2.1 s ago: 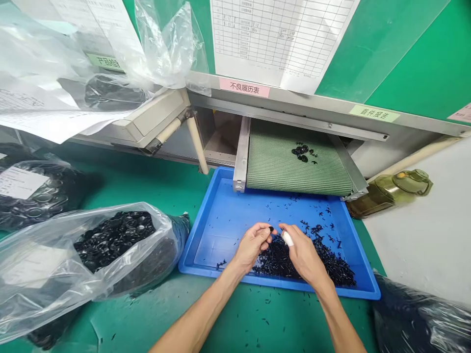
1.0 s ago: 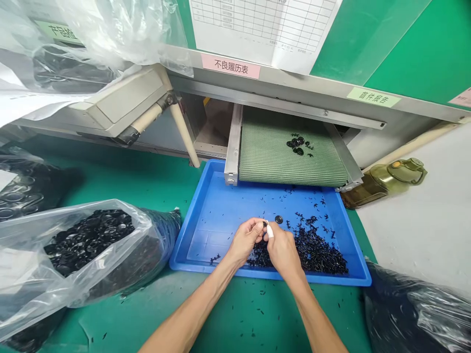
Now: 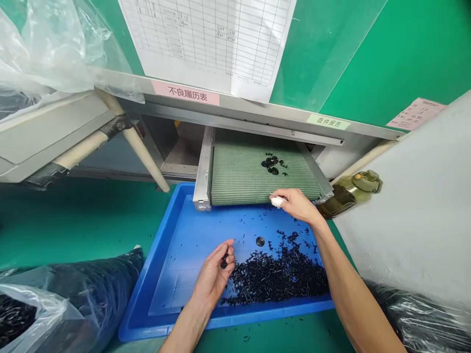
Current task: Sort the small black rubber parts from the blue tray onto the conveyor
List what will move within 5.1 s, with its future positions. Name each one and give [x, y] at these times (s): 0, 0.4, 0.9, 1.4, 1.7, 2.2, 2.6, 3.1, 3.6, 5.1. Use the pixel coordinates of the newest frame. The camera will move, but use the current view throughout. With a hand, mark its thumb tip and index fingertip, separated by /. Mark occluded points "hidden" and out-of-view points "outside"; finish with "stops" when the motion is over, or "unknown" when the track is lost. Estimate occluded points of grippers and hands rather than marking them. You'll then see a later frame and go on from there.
thin metal tool with white taped grip: [291, 199] [286, 210] [280, 215] [273, 223] [267, 228] [291, 251] [295, 253] hidden hidden [288, 257]
small black rubber parts (handful): [224, 261] [205, 253] [209, 261] [225, 253] [234, 248] [251, 239] [252, 241] [246, 244] [241, 246] [253, 245]
left hand: [228, 245]/[231, 242] [206, 244]/[208, 236] [214, 245]/[216, 238] [229, 231]/[234, 235] [251, 226]/[252, 230] [252, 238]/[254, 234] [251, 236]/[254, 238] [251, 231]/[252, 231] [245, 230]/[245, 236] [253, 239]/[256, 245]
right hand: [283, 203]/[271, 203] [281, 216]/[269, 214] [294, 168]/[286, 163] [282, 182]/[271, 181] [260, 228]/[248, 232] [279, 252]/[258, 239] [276, 251]/[259, 243] [273, 236]/[262, 231] [277, 174]/[275, 175] [280, 256]/[259, 246]

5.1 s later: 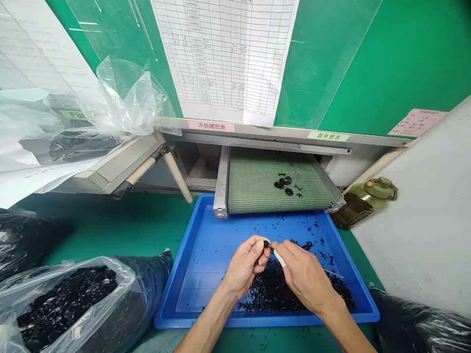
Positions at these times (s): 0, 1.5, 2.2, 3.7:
thin metal tool with white taped grip: [298, 259] hidden hidden [308, 277]
small black rubber parts (handful): [265, 246] [251, 247] [243, 260] [266, 263]
left hand: [265, 240]/[268, 247] [253, 237]/[257, 235] [245, 246]/[247, 249] [265, 258]/[267, 269]
right hand: [290, 258]/[271, 248] [302, 213]/[293, 204] [290, 193]/[285, 192] [290, 272]/[273, 265]

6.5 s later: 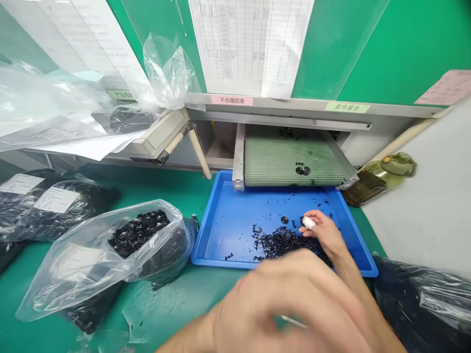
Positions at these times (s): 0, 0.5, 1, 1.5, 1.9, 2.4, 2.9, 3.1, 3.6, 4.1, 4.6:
round black rubber disc: [284, 220] [284, 220] [284, 220] [284, 220] [270, 226] [268, 233] [271, 235] [272, 235] [261, 232] hidden hidden
round black rubber disc: hidden [285, 211] [285, 211] [285, 211] [285, 211] [285, 211] [285, 211] [285, 211] [285, 217] [280, 223] [277, 233]
right hand: [304, 222]/[304, 217] [280, 260]/[278, 253] [278, 243]/[275, 249] [289, 211]/[281, 206] [274, 228]/[268, 222] [270, 234]/[264, 228] [274, 234]/[268, 233] [284, 228]/[274, 226] [288, 225]/[281, 220] [286, 226]/[278, 219] [285, 240]/[277, 236]

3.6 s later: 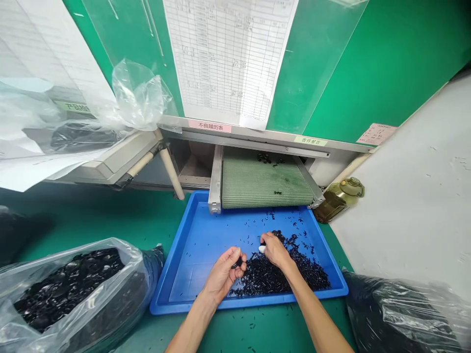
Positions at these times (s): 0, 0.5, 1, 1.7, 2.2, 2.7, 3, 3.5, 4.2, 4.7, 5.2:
round black rubber disc: [263, 243] [259, 253] [255, 267] [260, 258] [245, 252] [242, 262] hidden hidden hidden hidden hidden
left hand: [241, 251]/[240, 255] [252, 258]/[251, 257] [258, 265]/[255, 269] [254, 256]/[251, 260] [247, 251]/[250, 252] [250, 250]/[250, 256] [254, 255]/[252, 261] [259, 258]/[257, 269] [254, 251]/[255, 255] [258, 256]/[254, 266] [258, 254]/[257, 267]
right hand: [266, 249]/[260, 245] [264, 252]/[257, 245] [264, 269]/[256, 265] [257, 272]/[254, 267] [276, 240]/[270, 233] [266, 251]/[266, 249] [257, 263]/[256, 259] [260, 260]/[260, 263] [290, 243]/[282, 239] [259, 265]/[255, 260] [266, 260]/[256, 256]

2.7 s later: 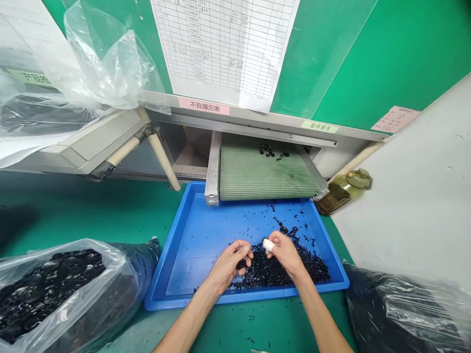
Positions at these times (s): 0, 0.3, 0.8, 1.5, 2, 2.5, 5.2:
clear plastic bag of large black discs: [406, 309] [406, 309] [406, 309] [406, 309] [406, 309] [406, 309] outside
left hand: [250, 246]/[250, 251] [254, 251]/[251, 256] [259, 253]/[257, 264] [254, 246]/[255, 250] [258, 251]/[254, 261] [259, 249]/[257, 262] outside
right hand: [266, 245]/[266, 243] [257, 258]/[256, 254] [260, 254]/[260, 258] [291, 237]/[282, 232] [258, 260]/[255, 254] [266, 254]/[256, 250] outside

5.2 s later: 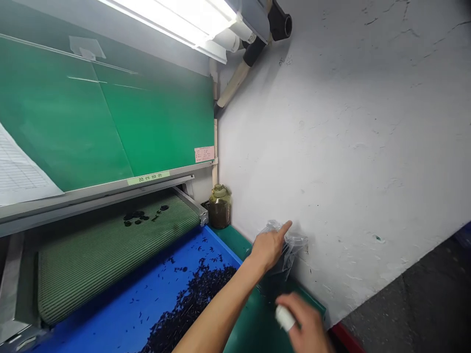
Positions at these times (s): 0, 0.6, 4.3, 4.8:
clear plastic bag of large black discs: [280, 265] [273, 269] [271, 260] [271, 260]
small black rubber ring: hidden hidden [182, 270] [165, 313]
left hand: [279, 241]/[287, 229] [267, 243]/[274, 237] [183, 272]/[185, 269] [164, 317]/[170, 306]
right hand: [295, 298]/[282, 286] [293, 249]/[282, 247] unknown

